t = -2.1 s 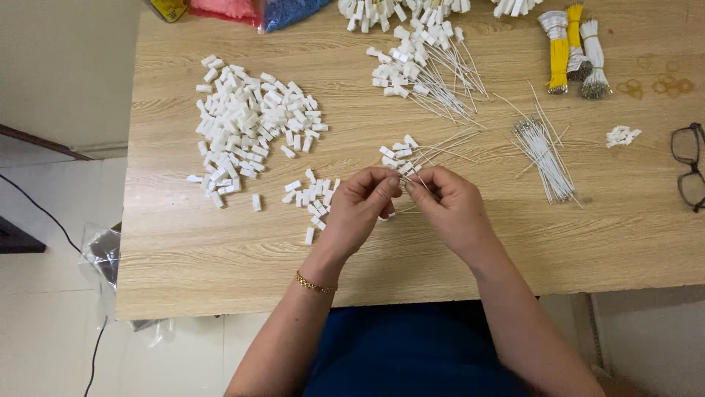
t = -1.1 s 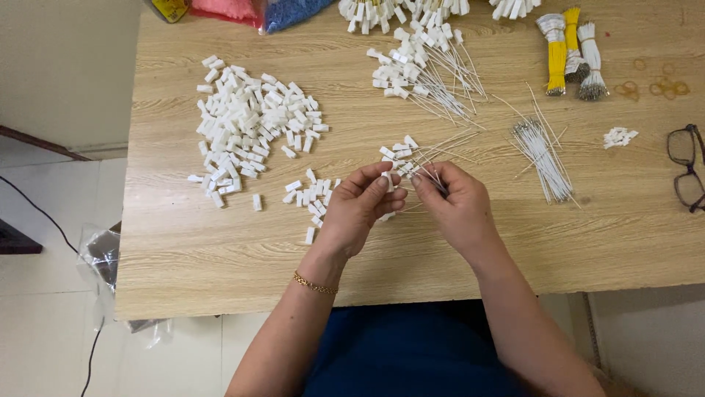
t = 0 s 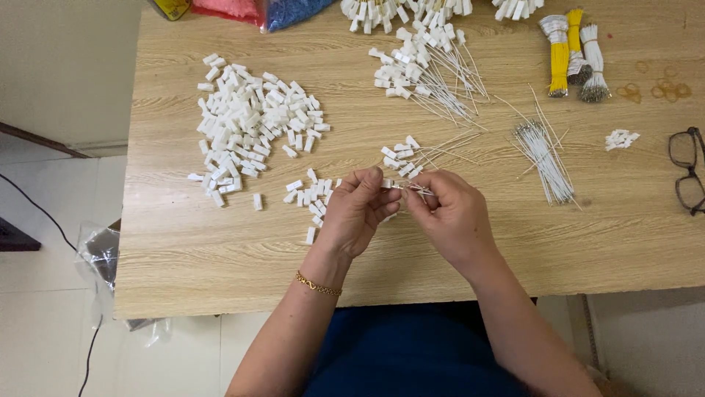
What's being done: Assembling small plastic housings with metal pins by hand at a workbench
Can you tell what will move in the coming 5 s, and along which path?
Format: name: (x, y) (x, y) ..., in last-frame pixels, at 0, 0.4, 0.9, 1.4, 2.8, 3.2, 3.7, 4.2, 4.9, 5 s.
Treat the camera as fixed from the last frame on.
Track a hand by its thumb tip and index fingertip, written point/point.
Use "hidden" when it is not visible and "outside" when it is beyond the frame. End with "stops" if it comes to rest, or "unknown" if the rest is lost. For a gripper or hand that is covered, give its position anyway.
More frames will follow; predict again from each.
small bunch of white wires with metal pins: (421, 190) (417, 194) (417, 194) (412, 191) (424, 191) (417, 193) (412, 192) (416, 167) (426, 182) (427, 185)
white plastic housing: (312, 174) (312, 174) (312, 174) (312, 174) (312, 174) (312, 174) (312, 174) (339, 174) (384, 174) (392, 174)
left hand: (377, 171)/(377, 180) (384, 173)/(381, 184) (383, 171)/(377, 181) (382, 170)/(376, 180) (380, 167)/(377, 179) (383, 166)/(379, 180) (391, 169)/(385, 182) (318, 169)/(300, 163) (372, 172)/(375, 162) (390, 179)/(392, 168)
right hand: (405, 192)/(409, 190) (401, 197)/(406, 192) (402, 191)/(408, 193) (399, 186)/(404, 192) (413, 192)/(415, 190) (412, 197)/(410, 193) (402, 192)/(404, 189) (412, 166)/(406, 162) (407, 178)/(409, 182) (408, 181)/(411, 183)

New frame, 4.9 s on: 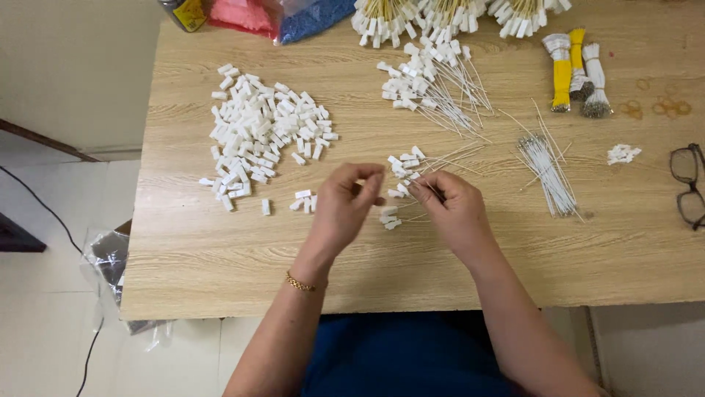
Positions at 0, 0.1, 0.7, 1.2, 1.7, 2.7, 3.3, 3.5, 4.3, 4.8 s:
small bunch of white wires with metal pins: (432, 190) (433, 193) (431, 189) (434, 183) (432, 188) (427, 195) (419, 189) (414, 189) (425, 188) (431, 188)
white plastic housing: (266, 207) (266, 207) (266, 207) (266, 207) (266, 207) (266, 207) (266, 207) (266, 207) (347, 195) (402, 187)
left hand: (380, 179)/(383, 169) (397, 186)/(399, 176) (404, 185)/(406, 181) (400, 183)/(403, 179) (398, 182)/(401, 182) (384, 176)/(386, 185) (390, 175)/(388, 187) (391, 173)/(387, 186) (300, 191)/(297, 182) (403, 191)/(399, 180)

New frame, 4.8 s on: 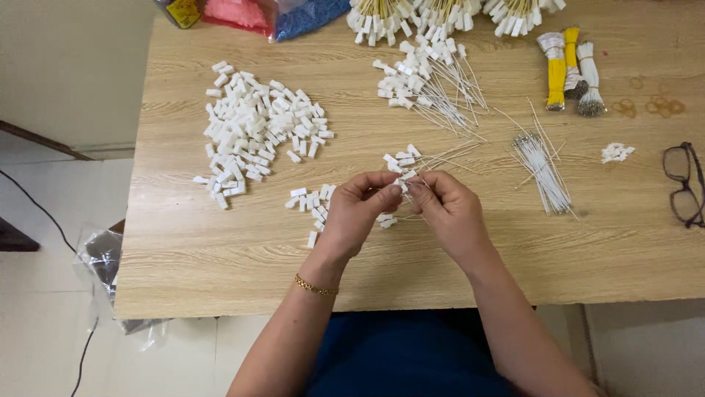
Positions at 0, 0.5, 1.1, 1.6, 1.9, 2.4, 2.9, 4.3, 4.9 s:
small bunch of white wires with metal pins: (426, 186) (429, 190) (421, 190) (421, 189) (417, 189) (417, 187) (408, 170) (417, 197) (413, 198)
left hand: (399, 190)/(394, 179) (387, 186)/(388, 175) (389, 190)/(388, 180) (398, 193)/(397, 185) (390, 192)/(389, 184) (387, 190)/(385, 184) (326, 191)/(318, 174) (363, 173)/(383, 181) (374, 177)/(390, 185)
right hand: (413, 185)/(409, 184) (411, 188)/(412, 185) (405, 192)/(404, 191) (407, 187)/(410, 196) (404, 187)/(405, 197) (408, 183)/(406, 196) (405, 170)/(399, 172) (401, 196)/(403, 195) (395, 197)/(398, 197)

